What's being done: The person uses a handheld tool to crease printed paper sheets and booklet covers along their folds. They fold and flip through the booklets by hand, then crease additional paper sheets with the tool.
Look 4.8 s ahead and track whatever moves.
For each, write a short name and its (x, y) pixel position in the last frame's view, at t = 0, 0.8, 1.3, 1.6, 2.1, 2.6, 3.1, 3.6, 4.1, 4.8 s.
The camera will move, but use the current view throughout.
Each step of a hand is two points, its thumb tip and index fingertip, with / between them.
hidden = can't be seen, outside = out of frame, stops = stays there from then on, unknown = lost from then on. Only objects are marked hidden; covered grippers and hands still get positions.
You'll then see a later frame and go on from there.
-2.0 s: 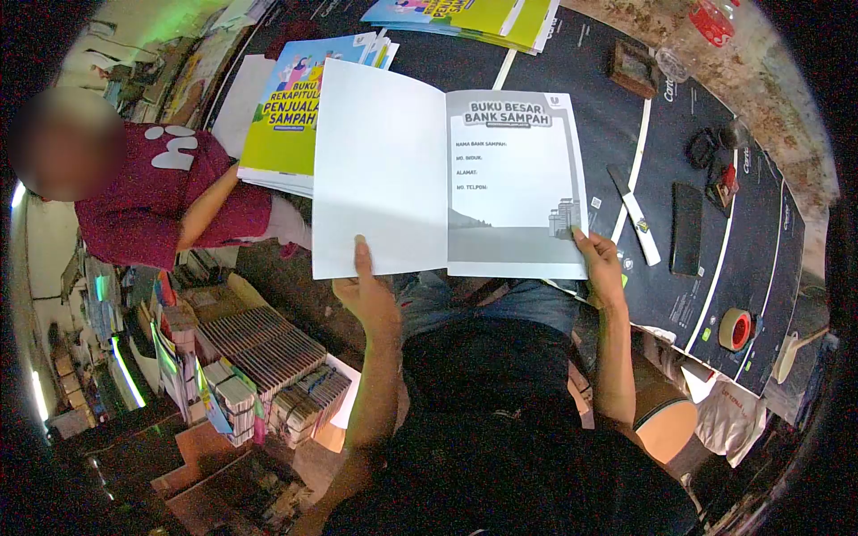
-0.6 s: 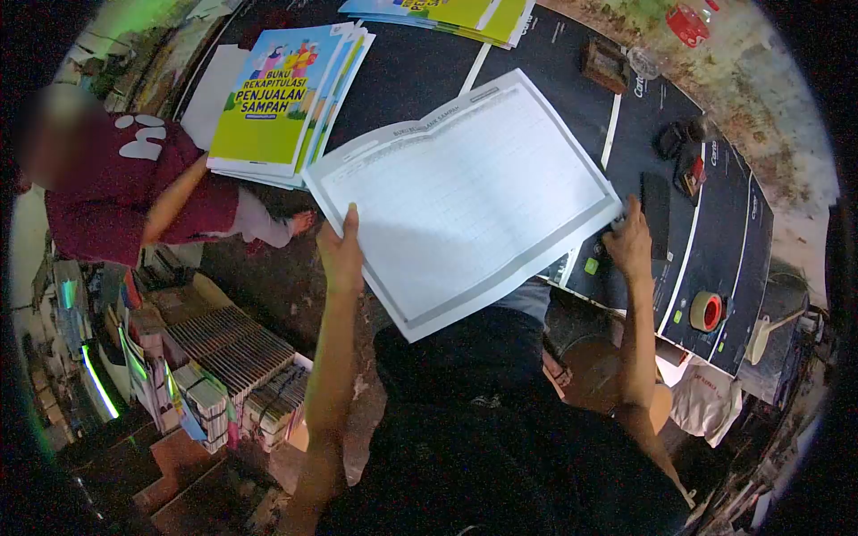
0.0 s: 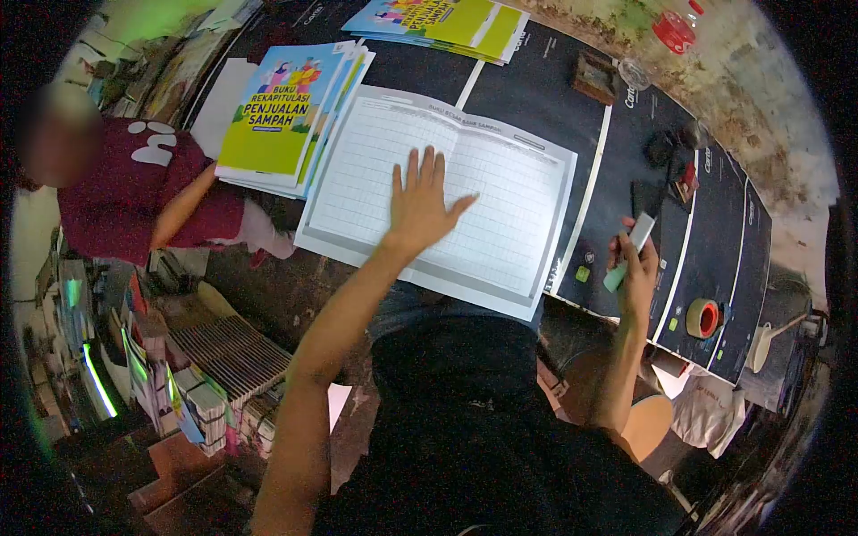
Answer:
printed booklet with blue-green cover and white ledger pages: (440, 201) (460, 197) stops
flat blade creasing tool with white handle: (630, 251) (499, 143) (517, 106) (491, 126) (497, 110) (512, 138) (513, 148) stops
left hand: (471, 196)/(434, 149) (487, 217)/(442, 177) (488, 217)/(442, 176) (488, 216)/(442, 176) (489, 217)/(442, 175) (489, 214)/(444, 174) (495, 211)/(472, 172) (496, 211)/(475, 172) unknown
right hand: (628, 232)/(621, 220) (488, 132)/(487, 133) (504, 94)/(506, 90) (471, 106)/(468, 106) (490, 96)/(481, 103) (476, 127)/(499, 145) (470, 144)/(494, 148) stops

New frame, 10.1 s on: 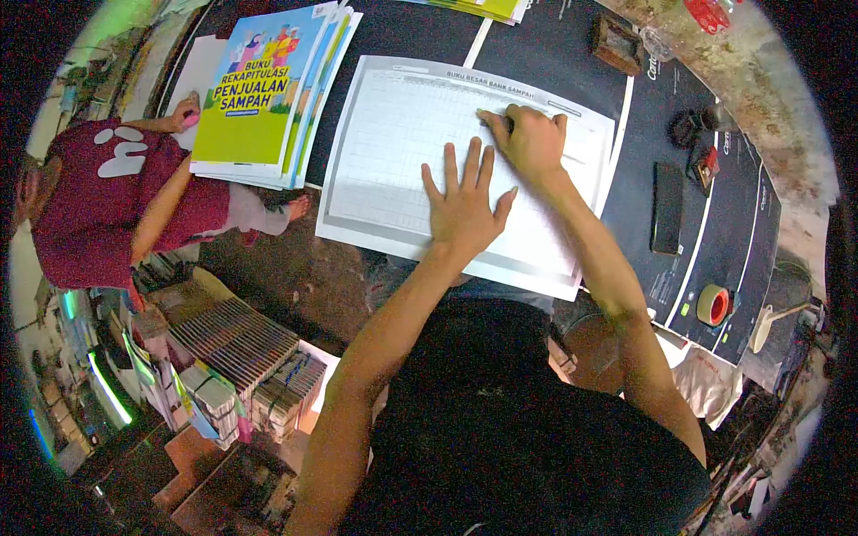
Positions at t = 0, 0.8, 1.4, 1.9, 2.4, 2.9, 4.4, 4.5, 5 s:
flat blade creasing tool with white handle: (532, 135) (531, 137) (514, 139) (525, 133) (522, 138) (527, 137) stops

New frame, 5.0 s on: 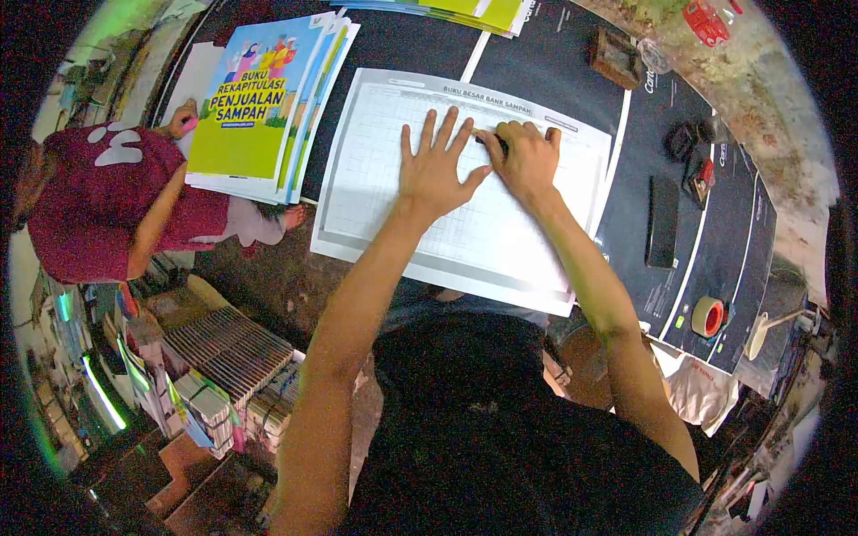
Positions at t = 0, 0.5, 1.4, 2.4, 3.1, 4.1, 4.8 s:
flat blade creasing tool with white handle: (526, 154) (524, 155) (522, 163) (527, 153) (522, 161) (538, 181) (519, 180)
right hand: (480, 136)/(499, 143) (483, 138)/(498, 142) (495, 163)/(484, 148) (500, 153)/(488, 137) (497, 163)/(486, 151) (522, 181)/(495, 148) (494, 175)/(479, 149)

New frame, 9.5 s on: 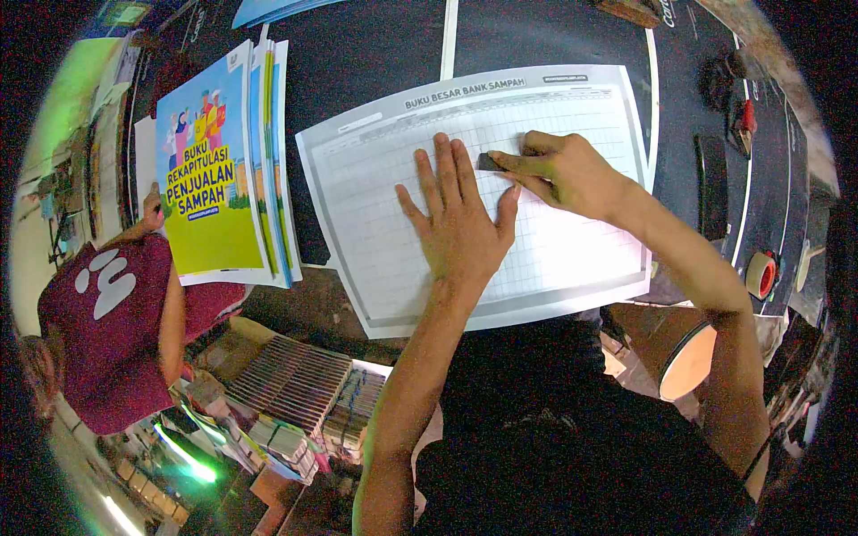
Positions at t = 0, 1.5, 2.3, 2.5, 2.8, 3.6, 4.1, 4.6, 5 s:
flat blade creasing tool with white handle: (551, 178) (550, 175) (554, 168) (559, 156) (553, 156) (538, 159) (534, 151) (538, 141) (543, 166)
right hand: (518, 181)/(492, 157) (515, 177)/(492, 145) (515, 169)/(492, 147) (523, 153)/(499, 131) (520, 153)/(504, 133) (507, 163)/(487, 145) (498, 155)/(482, 139) (496, 142)/(488, 133) (512, 176)/(488, 156)

